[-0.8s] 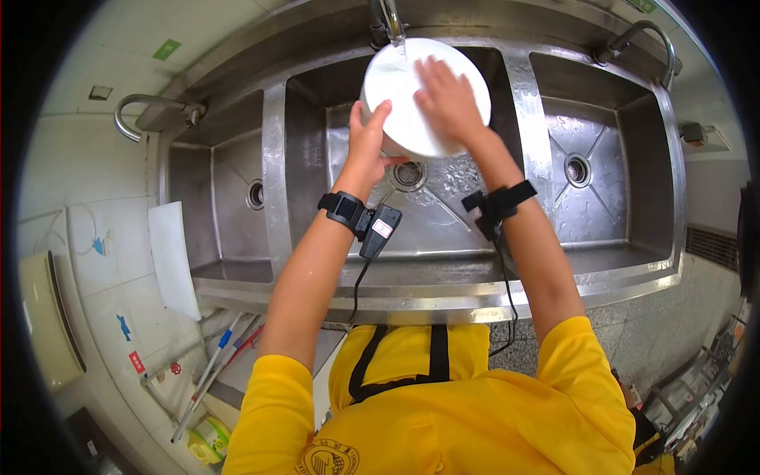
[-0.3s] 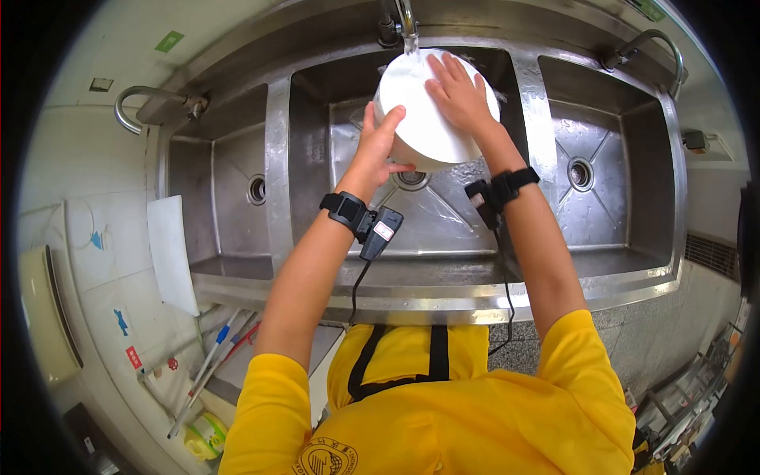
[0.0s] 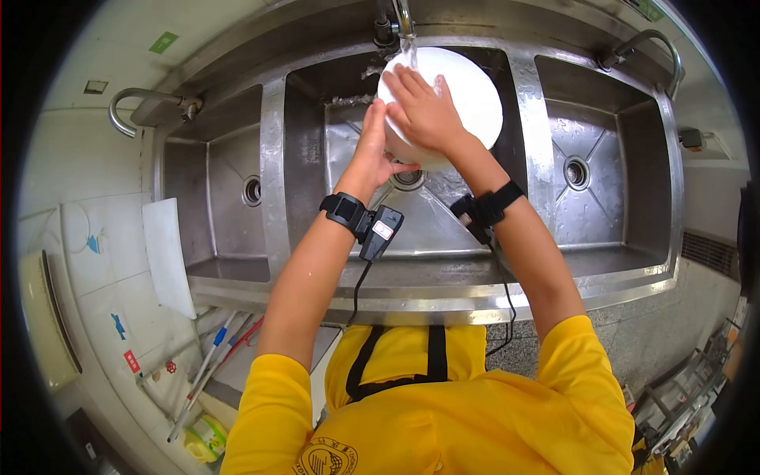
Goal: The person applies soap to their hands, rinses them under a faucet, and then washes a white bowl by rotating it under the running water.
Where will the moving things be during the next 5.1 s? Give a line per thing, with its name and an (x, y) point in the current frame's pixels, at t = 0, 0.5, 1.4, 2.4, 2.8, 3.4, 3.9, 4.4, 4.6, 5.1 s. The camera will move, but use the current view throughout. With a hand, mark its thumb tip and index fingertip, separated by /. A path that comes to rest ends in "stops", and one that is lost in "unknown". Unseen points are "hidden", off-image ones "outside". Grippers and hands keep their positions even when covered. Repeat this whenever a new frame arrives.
thick round white board (bowl-like): (441, 106) (445, 99) (407, 86) (422, 102) (421, 94) (420, 80) (426, 91) (425, 83) (423, 75) (430, 74)
left hand: (384, 97)/(383, 107) (373, 94)/(398, 101) (356, 95)/(356, 103) (380, 104)/(373, 105) unknown
right hand: (391, 105)/(390, 73) (397, 134)/(381, 102) (442, 115)/(430, 96) (432, 80)/(433, 56) (418, 135)/(400, 111) (477, 72)/(467, 80) (488, 73)/(469, 89) (468, 72)/(464, 78) (465, 75)/(466, 78) (464, 100)/(482, 92)

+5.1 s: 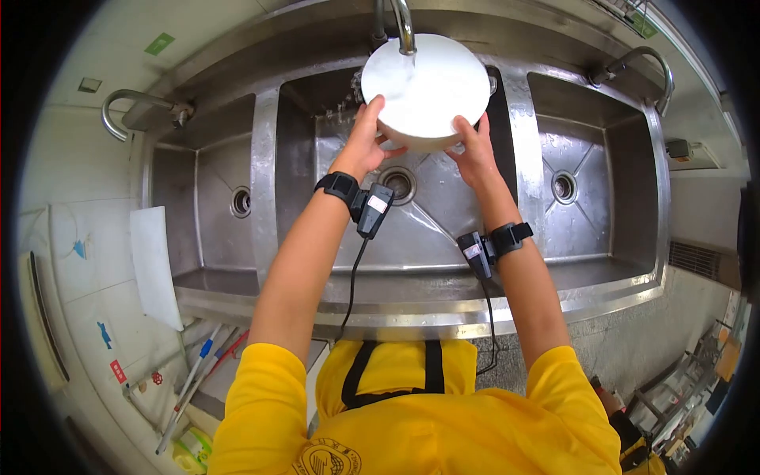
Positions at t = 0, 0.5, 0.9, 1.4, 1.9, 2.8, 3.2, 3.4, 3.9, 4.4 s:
thick round white board (bowl-like): (425, 90) (411, 139) (426, 126) (419, 138) (398, 114) (307, 121) (271, 135) (271, 142) (267, 150) (227, 155)
metal faucet handle: hidden (394, 43) (394, 43) (394, 43) (394, 43) (413, 38) (401, 35) (404, 33) (396, 38) (396, 38)
left hand: (384, 98)/(379, 101) (374, 149)/(348, 132) (404, 149)/(371, 101) (399, 145)/(373, 102) (402, 140)/(382, 87) (311, 162)/(277, 113) (243, 177)/(210, 140) (215, 184)/(220, 161) (206, 195)/(224, 175) (228, 224)/(173, 189)
right hand: (458, 118)/(475, 110) (449, 155)/(449, 153) (449, 128)/(483, 105) (427, 107)/(426, 90) (399, 115)/(392, 90) (430, 47)/(426, 35) (408, 27)/(409, 26) (405, 24)/(413, 18) (426, 46)/(434, 45) (504, 158)/(499, 153)

